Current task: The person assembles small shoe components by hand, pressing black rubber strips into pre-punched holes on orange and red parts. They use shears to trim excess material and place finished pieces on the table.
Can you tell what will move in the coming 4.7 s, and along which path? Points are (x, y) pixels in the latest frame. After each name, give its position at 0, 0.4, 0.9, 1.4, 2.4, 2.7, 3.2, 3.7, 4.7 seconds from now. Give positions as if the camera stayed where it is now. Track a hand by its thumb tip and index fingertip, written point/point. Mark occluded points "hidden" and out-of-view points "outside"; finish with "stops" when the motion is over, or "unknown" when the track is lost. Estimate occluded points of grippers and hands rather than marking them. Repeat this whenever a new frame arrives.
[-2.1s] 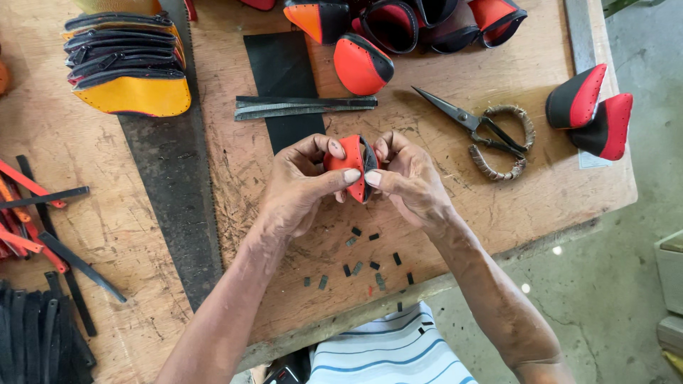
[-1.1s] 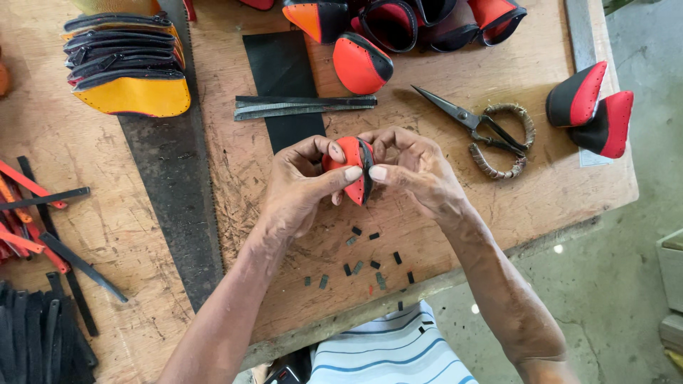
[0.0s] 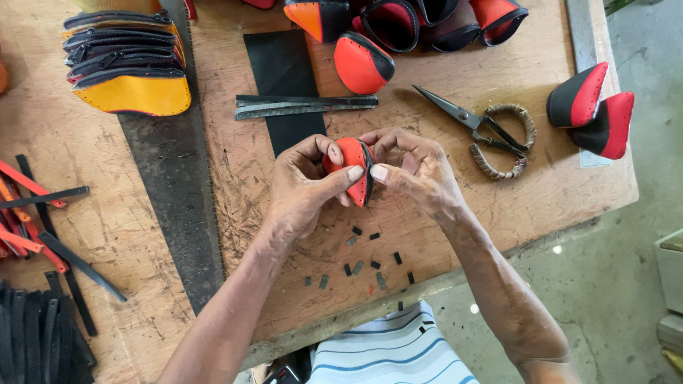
red and black leather piece: (350, 169) (353, 175) (356, 178) (355, 176) (358, 184) (360, 185) (360, 181) (364, 186) (365, 195)
left hand: (358, 169)/(341, 160) (360, 182)/(335, 174) (358, 182)/(341, 174) (357, 174)/(341, 168) (367, 191)/(349, 189) (363, 190)/(348, 180) (364, 195)/(346, 183) (370, 202)/(345, 196) (377, 215)/(362, 191)
right hand: (377, 173)/(374, 162) (369, 184)/(378, 172) (369, 182)/(381, 174) (377, 180)/(383, 178) (378, 189)/(386, 186) (380, 196)/(386, 188) (380, 196)/(386, 190) (389, 205)/(395, 196) (387, 222)/(392, 209)

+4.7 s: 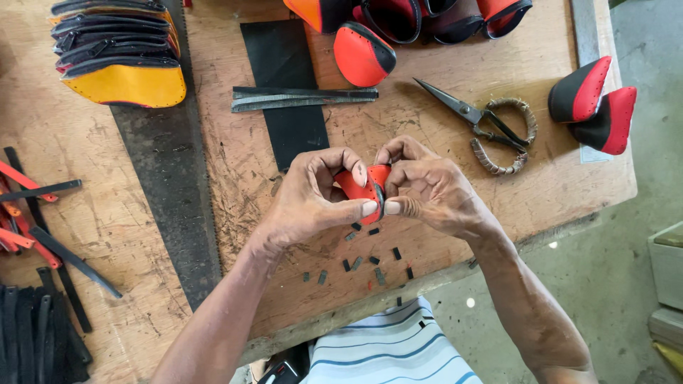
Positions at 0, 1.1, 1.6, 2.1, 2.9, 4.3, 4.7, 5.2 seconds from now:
red and black leather piece: (364, 190) (357, 180) (350, 160) (347, 169) (357, 143) (352, 191) (357, 175) (355, 172)
left hand: (376, 210)/(361, 185) (361, 177)/(363, 147) (356, 167)/(357, 133) (357, 168)/(358, 144) (347, 155)/(338, 113) (363, 188)/(349, 159) (353, 188)/(357, 139) (337, 167)/(328, 131)
right hand: (386, 217)/(392, 204) (389, 181)/(391, 149) (366, 168)/(375, 138) (361, 157)/(364, 142) (374, 156)/(382, 117) (364, 190)/(375, 162) (366, 174)/(384, 154) (358, 182)/(385, 132)

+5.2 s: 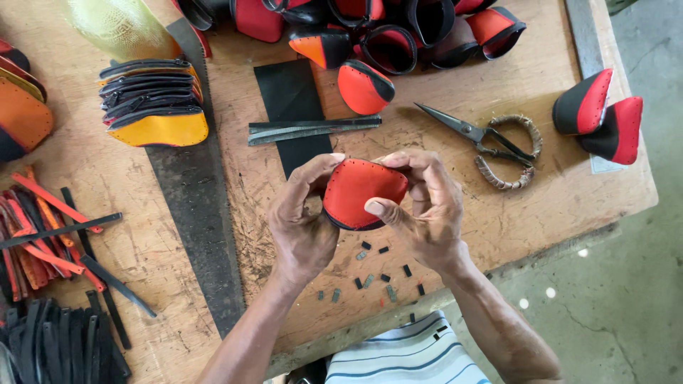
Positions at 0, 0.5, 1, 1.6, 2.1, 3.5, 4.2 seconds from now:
red and black leather piece: (363, 194) (361, 207) (364, 212) (374, 181) (360, 180) (354, 202) (356, 206)
left hand: (346, 190)/(336, 158) (355, 200)/(348, 173) (366, 202)/(361, 180) (374, 209)/(346, 149) (377, 203)/(346, 150) (358, 210)/(345, 179) (358, 205)/(353, 181)
right hand: (366, 204)/(390, 156) (372, 211)/(380, 173) (367, 209)/(378, 174) (389, 201)/(405, 145) (393, 231)/(421, 134) (376, 207)/(369, 178) (376, 204)/(372, 187)

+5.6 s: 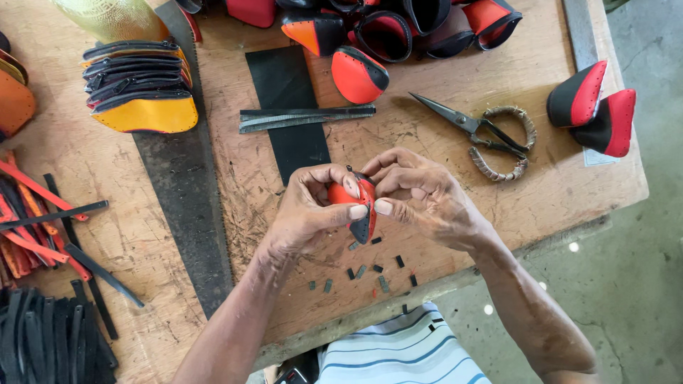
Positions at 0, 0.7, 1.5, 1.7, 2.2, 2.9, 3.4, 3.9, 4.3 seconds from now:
red and black leather piece: (355, 203) (353, 206) (371, 199) (376, 199) (376, 198) (372, 193) (375, 195) (372, 190) (378, 189)
left hand: (359, 212)/(351, 191) (369, 220)/(367, 195) (379, 217)/(380, 186) (376, 213)/(376, 190) (372, 204)/(377, 187) (366, 197)/(365, 171) (370, 204)/(367, 174) (360, 190)/(366, 172) (369, 200)/(368, 178)
right hand: (377, 210)/(376, 206) (383, 223)/(383, 214) (393, 211)/(385, 183) (397, 215)/(386, 186) (392, 203)/(395, 187) (389, 214)/(384, 180) (386, 204)/(383, 176) (378, 208)/(385, 164) (388, 215)/(380, 183)

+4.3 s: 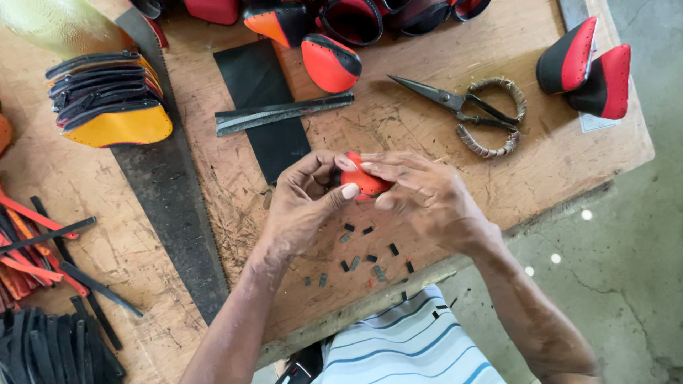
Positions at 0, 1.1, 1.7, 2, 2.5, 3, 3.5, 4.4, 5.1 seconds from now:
red and black leather piece: (364, 178) (360, 172) (359, 185) (361, 180) (351, 172) (349, 198) (311, 189) (304, 180) (280, 171)
bunch of black strips: (284, 112) (284, 112) (284, 112) (284, 112) (284, 112) (284, 112) (284, 112) (321, 147) (308, 143)
left hand: (356, 189)/(354, 167) (353, 187)/(349, 162) (334, 161)/(349, 158) (328, 164)/(350, 147) (362, 194)/(343, 150) (348, 195)/(354, 169) (290, 150)/(287, 139) (279, 135)/(272, 120) (240, 133)/(244, 134)
right hand: (376, 204)/(365, 172) (376, 200)/(369, 158) (364, 220)/(370, 158) (372, 210)/(376, 158) (375, 195)/(382, 144) (371, 199)/(365, 175) (261, 101)/(240, 91) (299, 115)/(299, 110) (430, 136)/(432, 133)

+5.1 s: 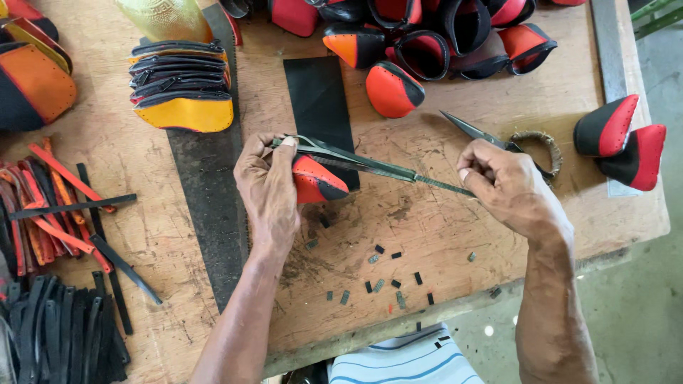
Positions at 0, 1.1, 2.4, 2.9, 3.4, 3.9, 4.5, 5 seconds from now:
red and black leather piece: (317, 180) (399, 183) (398, 182) (398, 182) (396, 183) stops
bunch of black strips: (347, 159) (324, 124) stops
single black strip: (443, 186) (440, 221) (445, 201) (438, 186) (433, 186) (424, 188) (438, 191) (424, 188)
left hand: (287, 137)/(290, 139) (381, 192)/(384, 160) (383, 197)/(391, 167) (388, 194)/(396, 165) (389, 194)/(396, 165) (391, 196)/(398, 164) (393, 205)/(387, 176) (389, 205)/(379, 179)
right hand: (464, 173)/(467, 171) (422, 207)/(421, 195) (417, 199)/(421, 187) (408, 197)/(417, 186) (410, 197)/(419, 188) (405, 196)/(418, 186) (424, 206)/(432, 183) (430, 191)/(433, 180)

